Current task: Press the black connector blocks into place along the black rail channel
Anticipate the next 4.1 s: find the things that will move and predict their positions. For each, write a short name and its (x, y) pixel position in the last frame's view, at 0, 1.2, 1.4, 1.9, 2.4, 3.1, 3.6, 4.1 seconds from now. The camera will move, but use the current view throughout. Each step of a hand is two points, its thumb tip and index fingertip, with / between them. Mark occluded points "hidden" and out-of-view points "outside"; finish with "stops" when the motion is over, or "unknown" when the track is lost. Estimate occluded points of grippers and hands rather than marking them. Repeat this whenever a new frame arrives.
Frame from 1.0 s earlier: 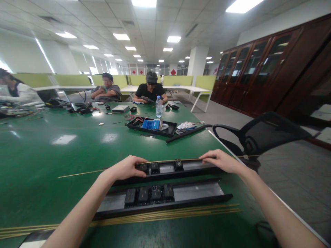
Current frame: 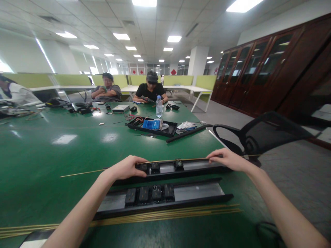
right hand: (209, 158)/(206, 160) (218, 150)/(214, 150) (217, 150)/(212, 150) (214, 151)/(210, 151) (209, 152)/(203, 151) (197, 159)/(189, 154) (195, 161)/(188, 157) (192, 162)/(184, 156)

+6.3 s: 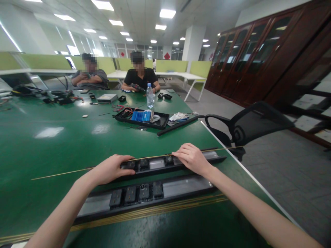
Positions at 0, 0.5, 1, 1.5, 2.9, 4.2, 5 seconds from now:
right hand: (178, 156)/(173, 156) (184, 155)/(180, 154) (188, 154)/(183, 154) (196, 153)/(191, 152) (214, 151)/(208, 150) (174, 157)/(168, 156) (175, 157)/(168, 156)

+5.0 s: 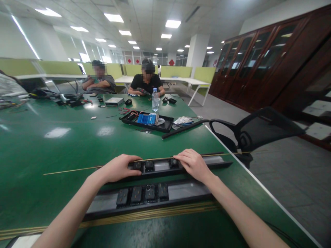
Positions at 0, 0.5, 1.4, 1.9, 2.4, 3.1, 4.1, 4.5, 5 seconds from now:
right hand: (181, 160)/(173, 158) (181, 158)/(174, 158) (188, 158)/(183, 157) (196, 157)/(191, 157) (205, 157)/(200, 156) (215, 157)/(210, 155) (224, 155)/(219, 153) (226, 155)/(222, 154) (230, 154)/(225, 153)

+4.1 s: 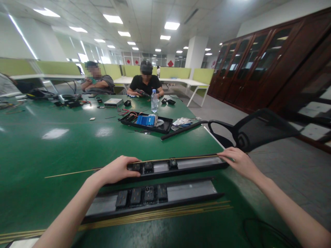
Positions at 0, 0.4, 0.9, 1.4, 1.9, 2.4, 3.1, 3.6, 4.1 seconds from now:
right hand: (222, 156)/(217, 154) (224, 156)/(220, 155) (227, 155)/(223, 154) (202, 158)/(191, 153) (178, 160)/(172, 160) stops

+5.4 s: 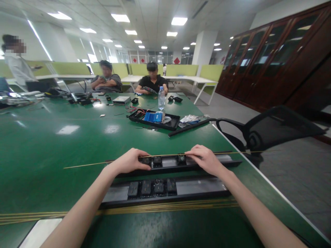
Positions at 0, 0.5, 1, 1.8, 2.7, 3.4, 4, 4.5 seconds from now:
right hand: (190, 155)/(185, 154) (195, 154)/(192, 155) (201, 154)/(199, 155) (205, 154)/(202, 155) (215, 154)/(210, 154) (221, 153)/(216, 154) (226, 153)/(222, 153) (230, 153)/(224, 153)

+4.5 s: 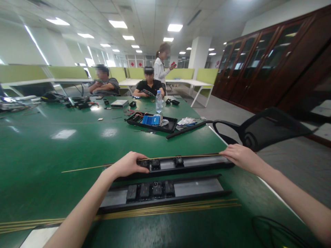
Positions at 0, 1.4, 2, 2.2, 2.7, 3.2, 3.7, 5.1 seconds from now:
right hand: (225, 154)/(220, 154) (233, 153)/(229, 153) (226, 154)/(217, 147) (205, 157)/(196, 151) (184, 158)/(178, 156) stops

